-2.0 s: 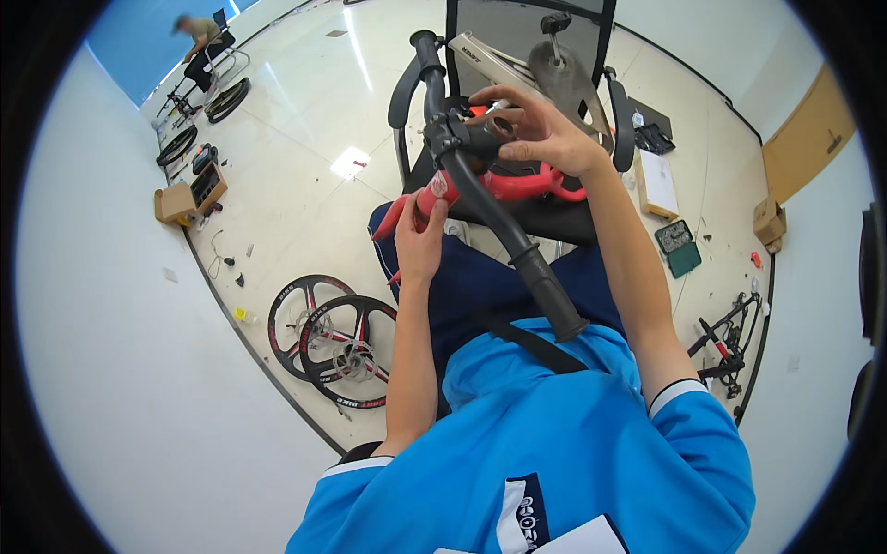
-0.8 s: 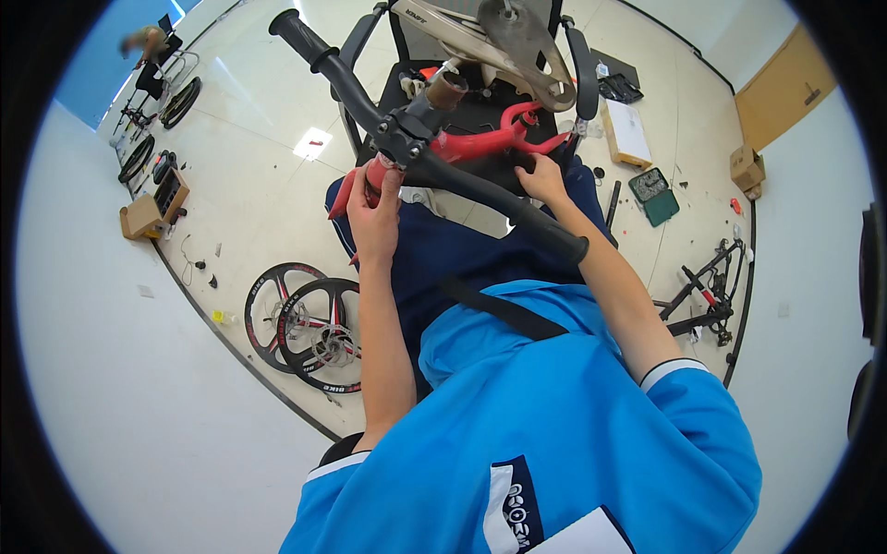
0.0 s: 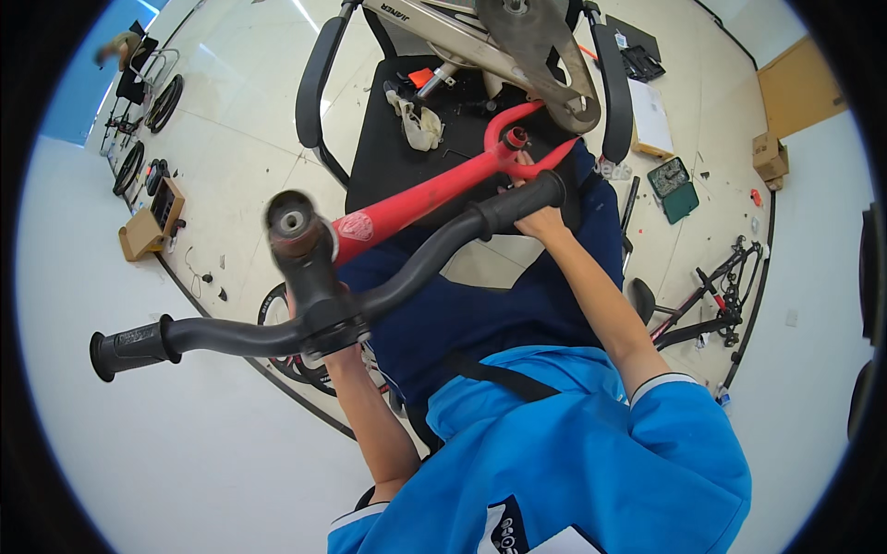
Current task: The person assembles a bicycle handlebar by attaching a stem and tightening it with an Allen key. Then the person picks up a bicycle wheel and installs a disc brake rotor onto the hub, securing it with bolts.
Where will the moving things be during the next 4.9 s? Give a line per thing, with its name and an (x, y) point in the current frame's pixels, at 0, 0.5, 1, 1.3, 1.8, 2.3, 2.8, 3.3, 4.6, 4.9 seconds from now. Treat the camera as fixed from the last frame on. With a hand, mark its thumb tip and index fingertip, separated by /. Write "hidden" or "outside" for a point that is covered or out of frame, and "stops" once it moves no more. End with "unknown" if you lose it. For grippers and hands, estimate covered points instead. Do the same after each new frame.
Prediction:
red bicycle frame with fork and black handlebar: (346, 238) (374, 254) (374, 286) (366, 282) (353, 276) (375, 281) (377, 283) (381, 276) (402, 264) (398, 269)
black headset top cap with bolt: hidden hidden hidden (535, 203) (553, 208) (541, 205) (541, 204) (532, 208) (442, 210) (446, 182)
left hand: (312, 279)/(308, 261) (331, 287)/(320, 261) (338, 327)/(325, 304) (336, 318)/(324, 295) (338, 325)/(326, 300) (344, 314)/(331, 290) (345, 323)/(333, 298) (346, 314)/(336, 288) (380, 295)/(368, 266) (375, 304)/(367, 266)
right hand: (508, 196)/(504, 167) (494, 191)/(501, 167) (502, 196)/(500, 188) (525, 209)/(529, 194) (542, 207)/(546, 193) (532, 203)/(537, 190) (536, 204)/(538, 191) (523, 210)/(527, 193) (462, 208)/(423, 174) (458, 211)/(439, 134)

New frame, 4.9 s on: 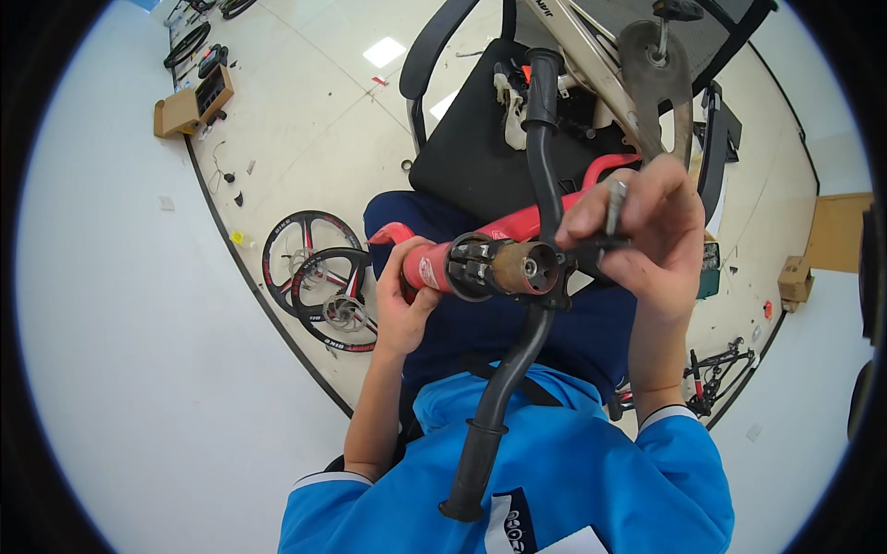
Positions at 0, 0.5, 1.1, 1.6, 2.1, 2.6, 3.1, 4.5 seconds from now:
red bicycle frame with fork and black handlebar: (464, 263) (468, 266) (473, 262) (472, 259) (476, 235) (507, 190) (477, 196) (473, 192)
black headset top cap with bolt: (604, 241) (553, 266) (554, 270) (550, 269) (549, 262) (591, 211) (564, 213) (513, 128)
left hand: (435, 292)/(428, 244) (439, 292)/(428, 245) (444, 289)/(432, 246) (445, 289)/(433, 244) (446, 267)/(436, 235) (470, 219)/(461, 193) (447, 232)/(443, 210) (432, 227)/(429, 202)
right hand: (604, 274)/(615, 192) (547, 281)/(550, 215) (548, 298)/(568, 250) (577, 270)/(557, 232) (548, 268)/(588, 249) (582, 208)/(594, 186) (549, 224)/(576, 205) (572, 210)/(584, 203)

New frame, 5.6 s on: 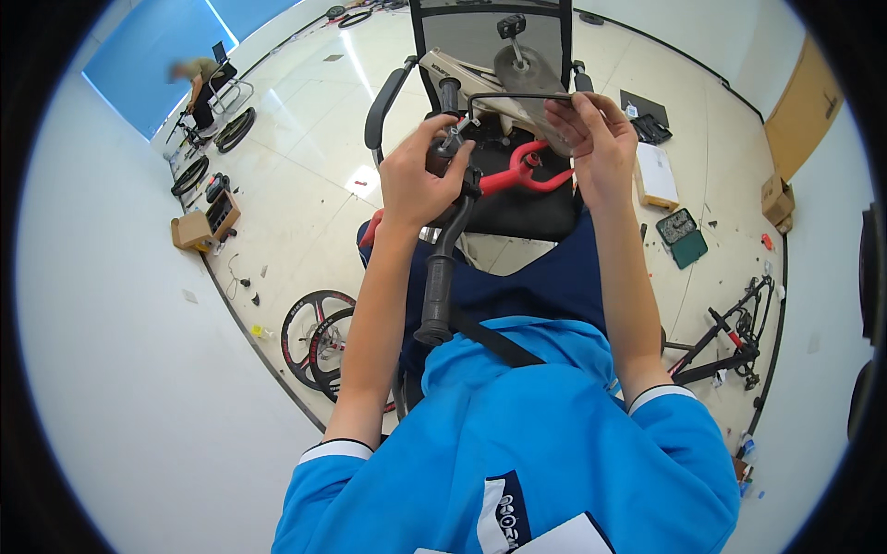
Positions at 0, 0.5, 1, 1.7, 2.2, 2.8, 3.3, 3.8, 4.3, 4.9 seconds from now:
black Allen key: (516, 96) (509, 90) (505, 78) (474, 80) (476, 71) (472, 69) (478, 76) stops
left hand: (470, 148)/(453, 123) (454, 140)/(452, 134) (455, 127)/(448, 136) (448, 123)/(437, 109) (457, 118)/(447, 109) (449, 121)/(447, 114) (450, 121)/(445, 115) (452, 125)/(440, 116) (452, 122)/(442, 115) (458, 129)/(446, 115)
right hand: (581, 100)/(573, 96) (520, 136)/(510, 128) (465, 109)/(466, 100) (445, 113)/(452, 104) (467, 83)/(458, 75) (469, 85)/(457, 71) (464, 86)/(468, 67) (458, 91)/(463, 78) (466, 89)/(469, 73) (465, 90)/(469, 81)

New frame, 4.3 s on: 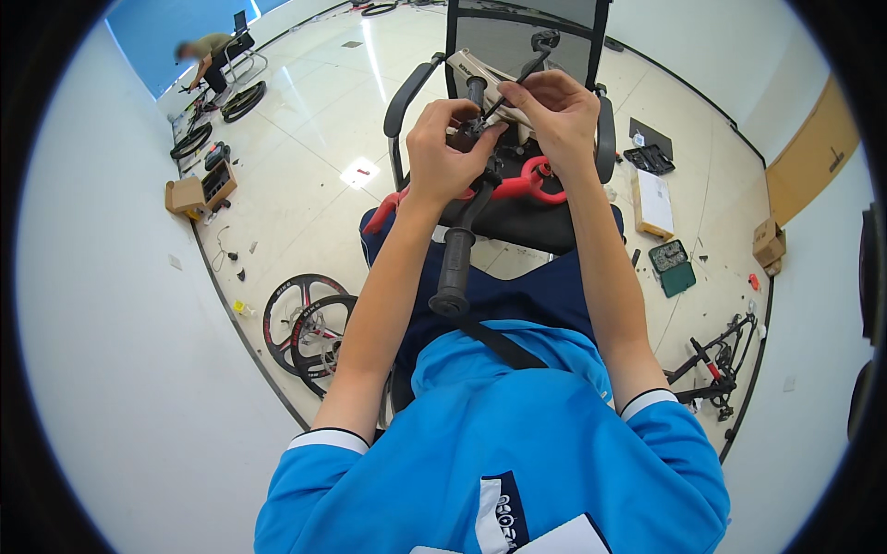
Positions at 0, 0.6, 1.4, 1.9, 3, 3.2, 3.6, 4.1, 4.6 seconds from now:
right hand: (508, 93)/(511, 78) (508, 93)/(513, 85) (498, 94)/(495, 72) (498, 88)/(497, 80) (499, 92)/(499, 74) (505, 92)/(494, 76) (499, 92)/(495, 84) (499, 92)/(491, 75) (501, 91)/(494, 74)

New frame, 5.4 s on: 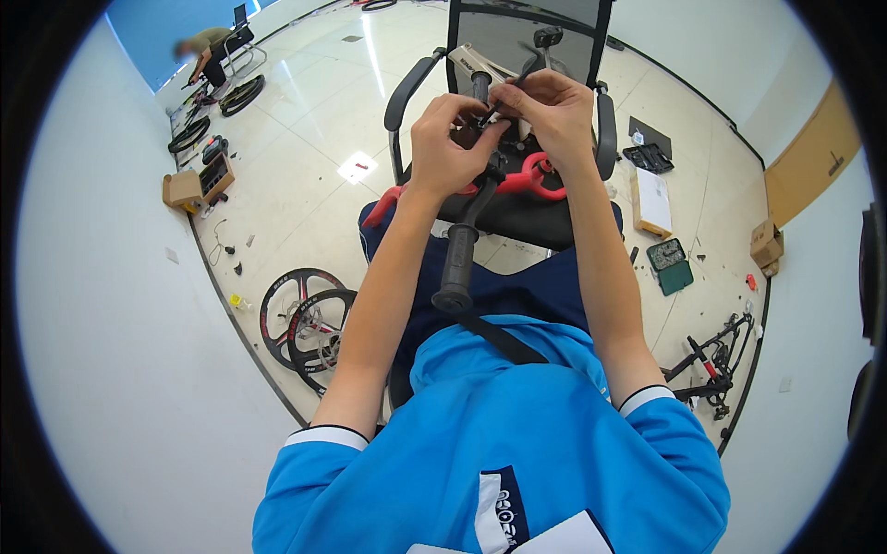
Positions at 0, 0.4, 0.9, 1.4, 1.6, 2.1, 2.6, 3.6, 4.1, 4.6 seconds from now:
black Allen key: (518, 80) (516, 81) (520, 83) (520, 82) (567, 62) (516, 114) (514, 109) (512, 125) (520, 143) (501, 159)
left hand: (497, 120)/(488, 114) (491, 122)/(485, 114) (489, 120)/(488, 114) (485, 120)/(483, 110) (460, 129)/(482, 112) (470, 126)/(476, 116) (465, 126)/(474, 115) (484, 128)/(478, 124) (490, 130)/(481, 127) (474, 132)/(465, 142)
right hand: (502, 89)/(499, 79) (502, 90)/(496, 76) (502, 84)/(497, 73) (503, 92)/(498, 82) (559, 58)/(545, 48) (504, 122)/(495, 117) (501, 117)/(493, 112) (502, 132)/(495, 137) (555, 181)/(547, 163) (524, 222)/(504, 204)

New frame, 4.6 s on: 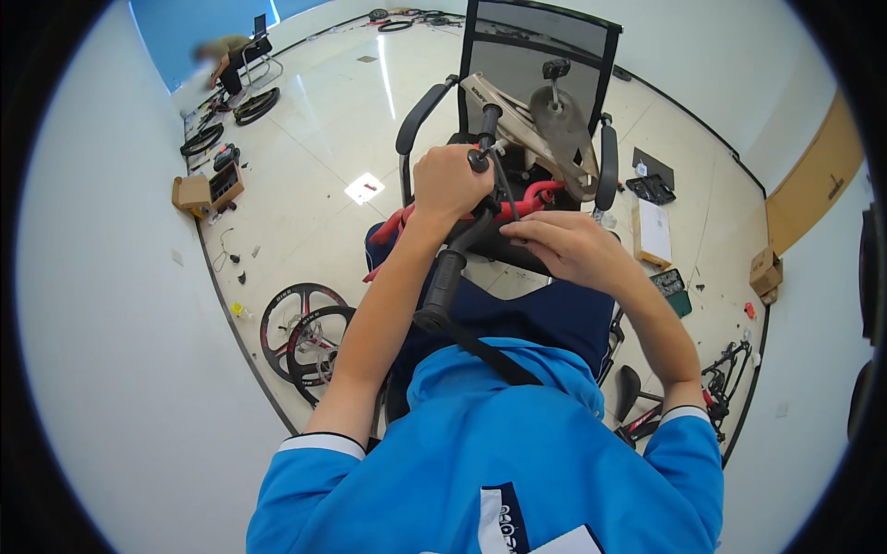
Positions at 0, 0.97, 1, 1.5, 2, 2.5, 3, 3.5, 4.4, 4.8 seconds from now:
red bicycle frame with fork and black handlebar: (460, 211) (455, 204) (458, 205) (440, 192) (437, 193) (438, 185) (439, 178) (429, 184) (437, 179) (440, 186)
black headset top cap with bolt: (478, 161) hidden hidden hidden hidden hidden (463, 119) (449, 123) (465, 122) (466, 128)
black Allen key: (506, 187) (425, 134) (427, 133) hidden hidden hidden hidden hidden hidden hidden
left hand: (482, 161)/(473, 170) (482, 160)/(469, 128) (476, 169)/(461, 140) (421, 226)/(400, 235) (421, 221)/(403, 240) (421, 216)/(407, 236) (424, 207)/(410, 229) (419, 211)/(407, 221) (429, 212)/(415, 233) (439, 209)/(401, 188)
right hand: (525, 248)/(507, 230) (406, 155)/(418, 136) (410, 151)/(418, 135) (412, 143)/(411, 139) (398, 135)/(411, 133) (381, 105)/(411, 114) (454, 34)/(458, 50) (529, 251)/(532, 246) (473, 199)/(479, 211) (478, 211)/(483, 218)

